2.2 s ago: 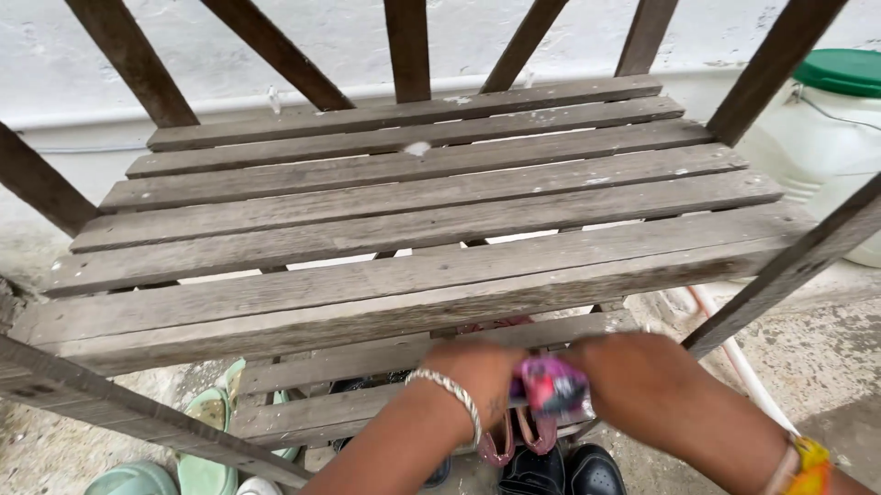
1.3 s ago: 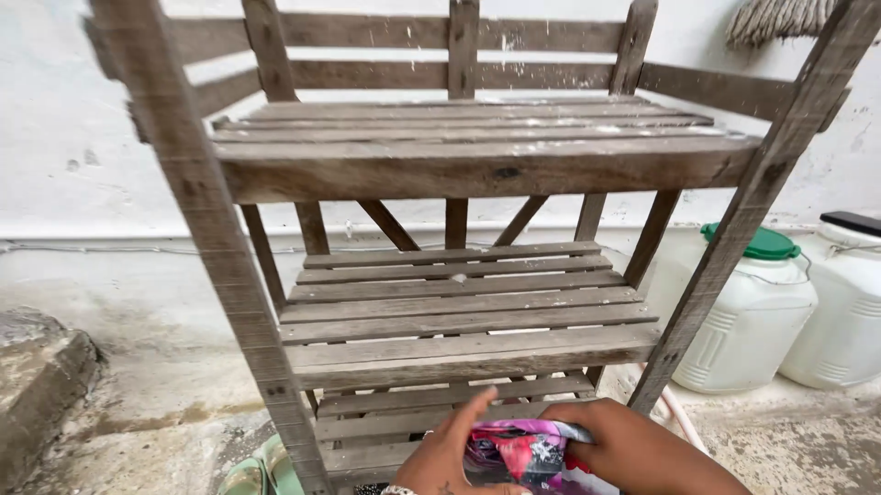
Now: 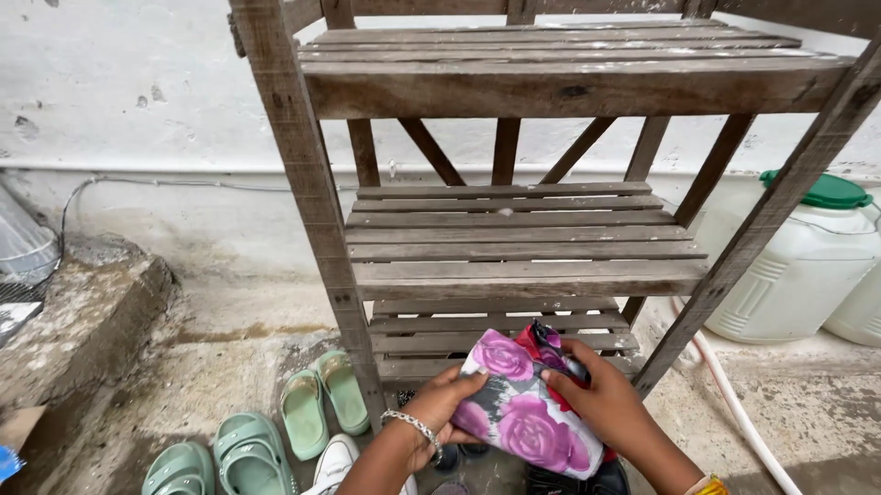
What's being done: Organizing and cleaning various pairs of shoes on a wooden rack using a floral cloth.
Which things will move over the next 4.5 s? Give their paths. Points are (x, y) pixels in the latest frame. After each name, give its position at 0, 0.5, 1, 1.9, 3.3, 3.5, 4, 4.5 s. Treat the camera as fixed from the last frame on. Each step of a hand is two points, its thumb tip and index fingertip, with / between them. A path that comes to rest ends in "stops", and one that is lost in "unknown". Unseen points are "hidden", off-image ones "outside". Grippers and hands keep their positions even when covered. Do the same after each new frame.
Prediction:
pink floral cloth: (527, 407) (462, 427) (517, 416) (491, 405) (513, 417) (517, 414) (521, 390) (489, 391)
left hand: (498, 388)/(492, 386) (435, 385)/(435, 371) (437, 359)/(464, 381) (467, 386)/(458, 383) (489, 430)/(496, 389) (490, 428)/(496, 387) (505, 414)/(510, 377) (468, 391)/(437, 345)
right hand: (531, 381)/(535, 373) (553, 490)/(556, 463) (534, 416)/(534, 405) (535, 428)/(510, 378) (557, 422)/(520, 387) (559, 423)/(519, 385) (560, 414)/(508, 363) (526, 391)/(500, 362)

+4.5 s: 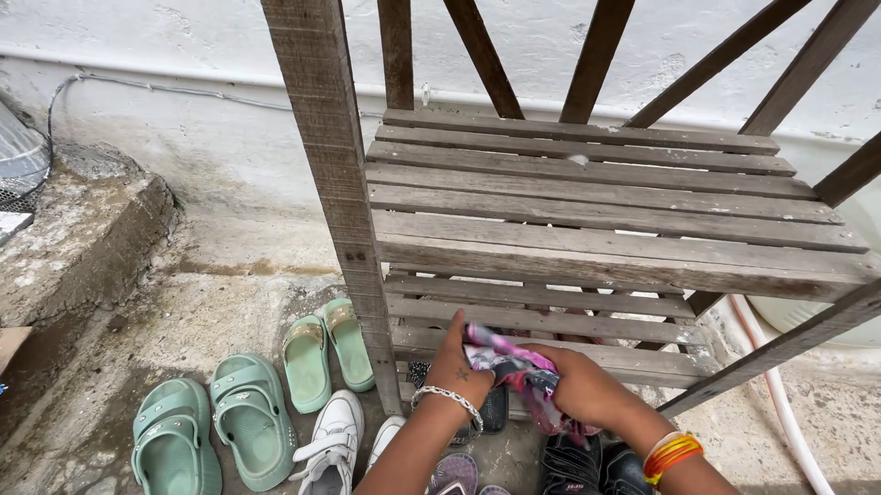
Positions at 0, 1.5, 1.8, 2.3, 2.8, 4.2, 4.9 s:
pink floral cloth: (519, 374) (543, 393) (559, 343) (603, 429) (678, 444) (648, 370) (653, 348)
left hand: (494, 371)/(462, 311) (516, 419)/(528, 320) (526, 347)/(543, 311) (578, 408)/(585, 377) (655, 425)/(658, 393) (633, 354)/(663, 349) (611, 341)/(637, 304)
right hand: (565, 381)/(535, 341) (538, 417)/(525, 384) (591, 342)/(560, 320) (640, 425)/(606, 371) (713, 466)/(680, 396) (671, 397)/(688, 355) (703, 356)/(694, 312)

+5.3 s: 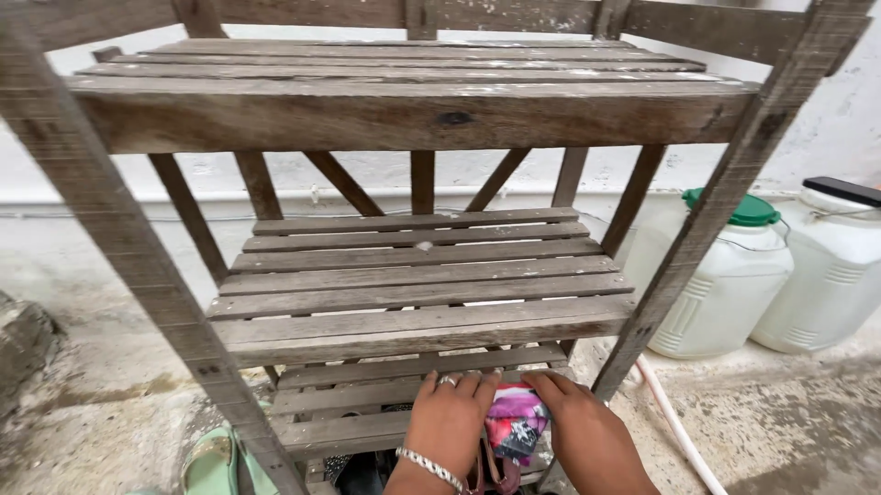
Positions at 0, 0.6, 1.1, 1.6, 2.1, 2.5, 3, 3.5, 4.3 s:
pink floral cloth: (515, 419) (419, 440) (369, 437) (354, 436) (345, 439) stops
left hand: (468, 410)/(484, 377) (392, 437)/(402, 393) (340, 425)/(351, 387) (322, 423)/(332, 388) stops
right hand: (566, 417)/(530, 372) (456, 458)/(439, 394) (411, 447)/(383, 388) (400, 444)/(367, 391) (394, 450)/(362, 394) (391, 450)/(361, 392) (394, 452)/(363, 393) stops

